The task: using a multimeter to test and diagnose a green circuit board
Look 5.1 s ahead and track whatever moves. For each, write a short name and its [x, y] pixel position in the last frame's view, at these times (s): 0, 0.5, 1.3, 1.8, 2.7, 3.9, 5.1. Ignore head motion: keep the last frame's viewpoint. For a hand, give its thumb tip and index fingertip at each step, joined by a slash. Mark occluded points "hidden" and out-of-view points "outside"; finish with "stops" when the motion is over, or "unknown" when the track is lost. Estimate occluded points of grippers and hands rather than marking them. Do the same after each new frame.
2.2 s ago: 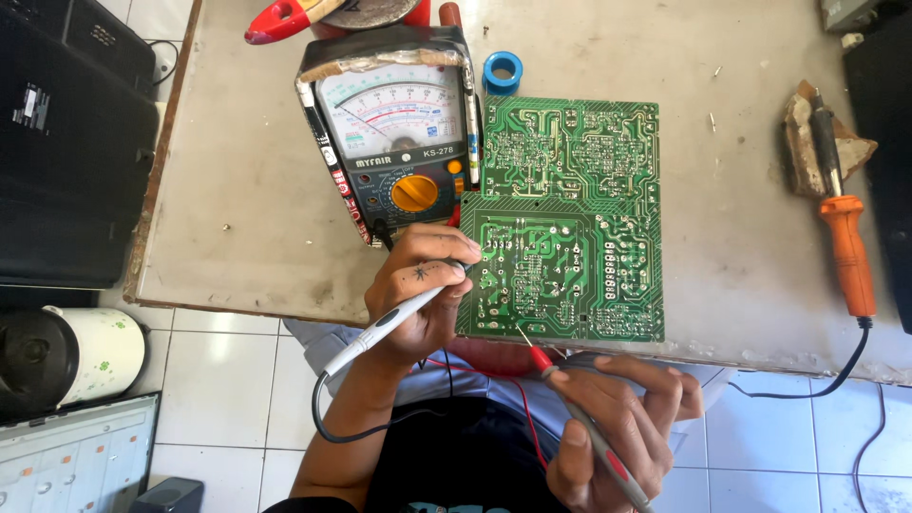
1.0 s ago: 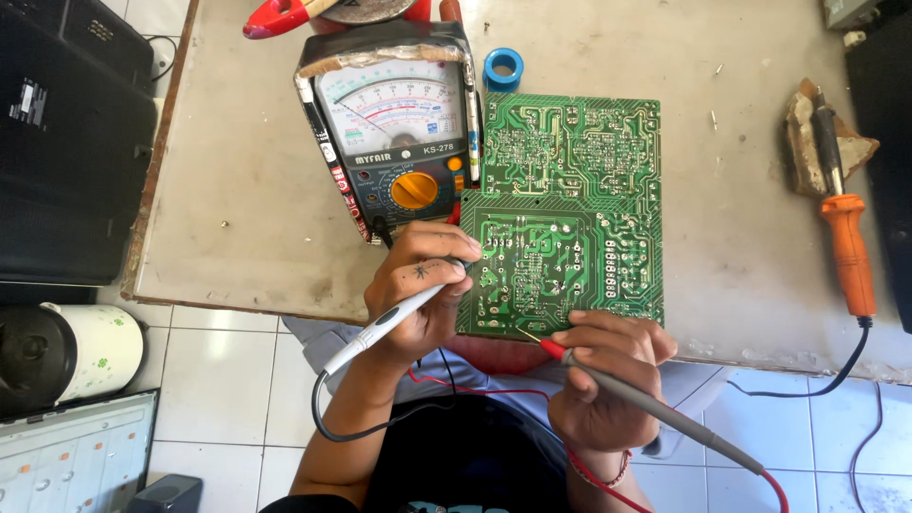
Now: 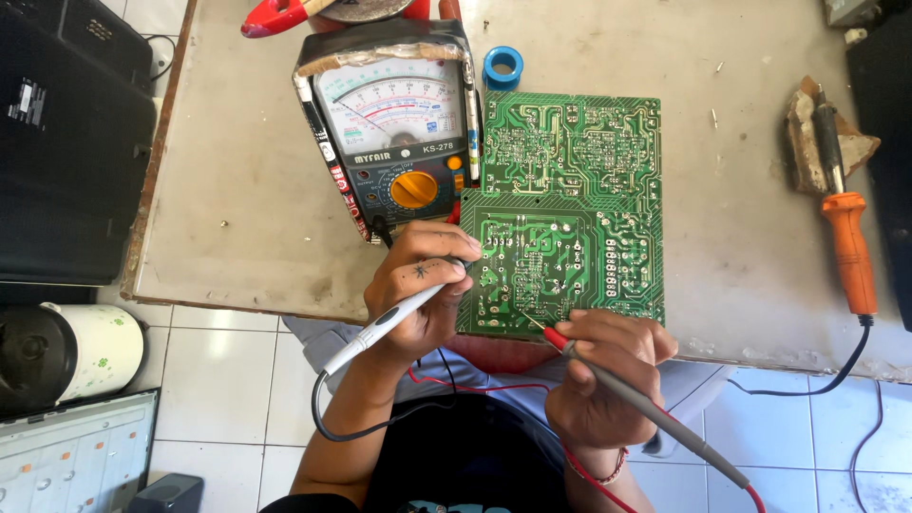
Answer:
grey and red test probe with red lead: [641, 403] [635, 399] [628, 399] [677, 404] [728, 319] [716, 339] [722, 340]
right hand: [585, 360]/[588, 352] [583, 358]/[581, 350] [579, 355]/[580, 347] [617, 347]/[623, 336] [695, 283]/[697, 269] [666, 286]/[661, 284] [673, 284]/[666, 285]

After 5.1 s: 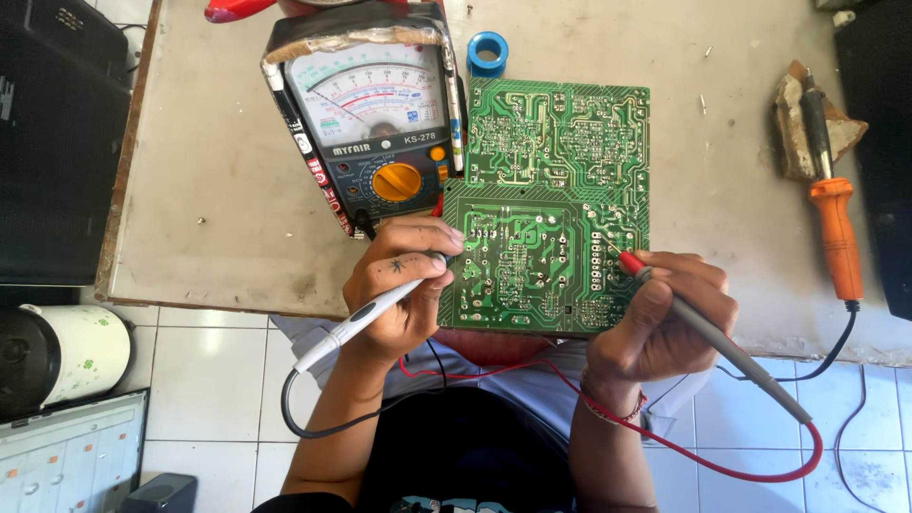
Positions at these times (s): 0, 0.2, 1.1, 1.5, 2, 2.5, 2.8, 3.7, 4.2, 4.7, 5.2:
white test probe with black lead: [365, 313] [362, 315] [363, 313] [363, 315] [363, 314] [365, 315] [364, 313] [352, 324] [373, 264] [397, 246] [393, 248]
grey and red test probe with red lead: [711, 335] [711, 334] [707, 339] [695, 215] [685, 217] [681, 221] [681, 223] [705, 232] [702, 230] stops
left hand: [452, 276]/[445, 268] [447, 278]/[442, 269] [442, 280]/[439, 274] [437, 266]/[427, 266] [440, 270]/[434, 267] [439, 273]/[429, 270] [439, 273]/[432, 270] [425, 281]/[418, 274] [380, 170]/[370, 198] [393, 153]/[383, 189] [400, 156]/[373, 201]
right hand: [662, 278]/[655, 279] [663, 280]/[657, 280] [648, 303]/[646, 291] [603, 215]/[601, 215] [598, 211]/[598, 215] [594, 212]/[593, 220] [592, 213]/[592, 221] [623, 217]/[617, 206] [621, 215]/[616, 208] [618, 216]/[612, 208] [613, 218]/[606, 214]

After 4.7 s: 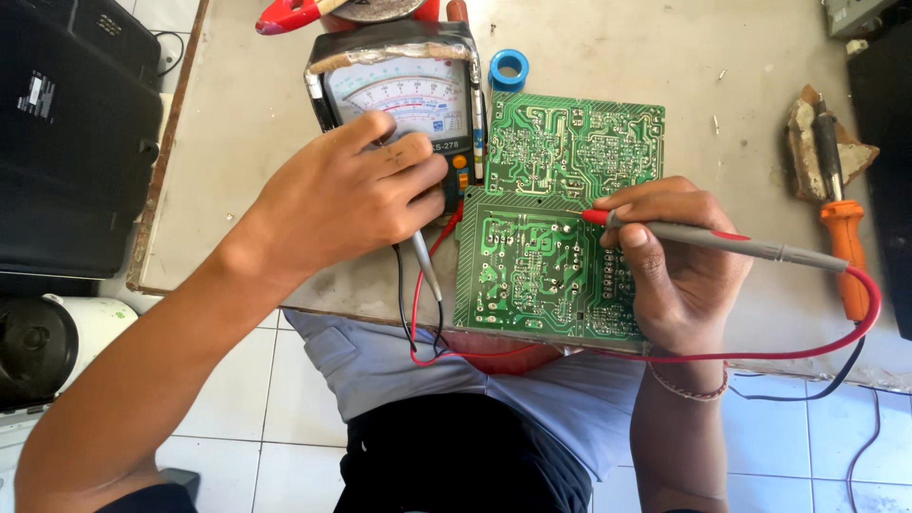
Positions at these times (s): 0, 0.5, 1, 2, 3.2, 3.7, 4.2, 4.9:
white test probe with black lead: [419, 245] [415, 247] [411, 254] [351, 303] [397, 313] [399, 320] [398, 323] [404, 325]
left hand: [420, 157]/[409, 191] [426, 160]/[397, 203] [426, 173]/[397, 209] [448, 295]/[445, 265] [473, 281]/[449, 269] [473, 281]/[452, 272] [474, 281]/[451, 273] [478, 287]/[461, 275]
right hand: [633, 224]/[626, 217] [628, 225]/[621, 222] [626, 224]/[618, 221] [628, 227]/[622, 223] [631, 226]/[626, 221] [613, 223]/[614, 227] stops

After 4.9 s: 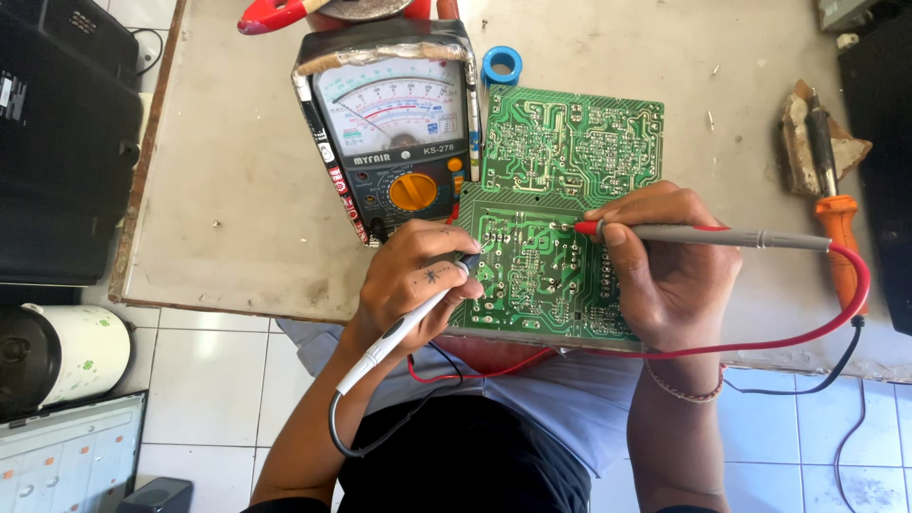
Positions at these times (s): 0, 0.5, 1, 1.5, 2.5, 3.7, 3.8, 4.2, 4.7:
grey and red test probe with red lead: [700, 235] [699, 237] [699, 238] [699, 238] [698, 238] [731, 237] stops
right hand: [613, 221]/[614, 225] [614, 220]/[615, 227] [613, 221]/[614, 228] [611, 222]/[613, 228] [612, 223]/[613, 230] [651, 219]/[653, 223] [638, 217]/[637, 221] stops

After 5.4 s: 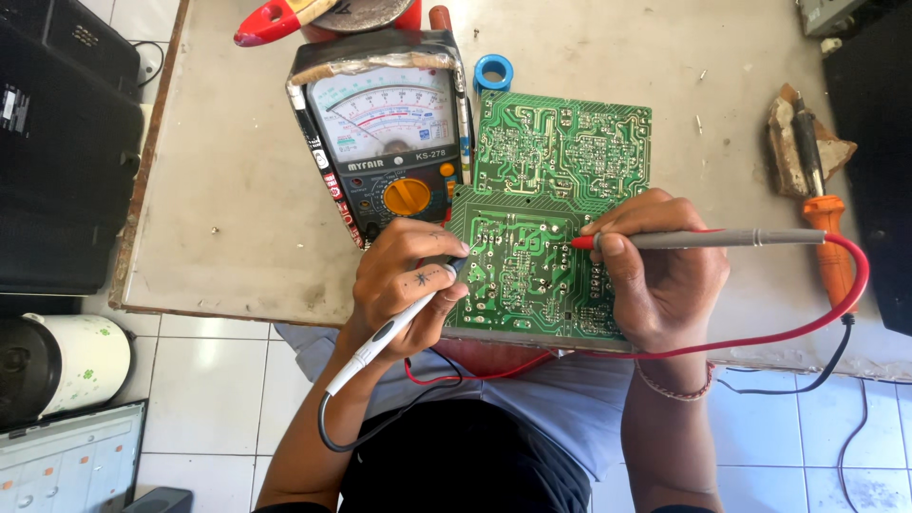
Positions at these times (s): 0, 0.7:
grey and red test probe with red lead: [694, 239] [714, 229]

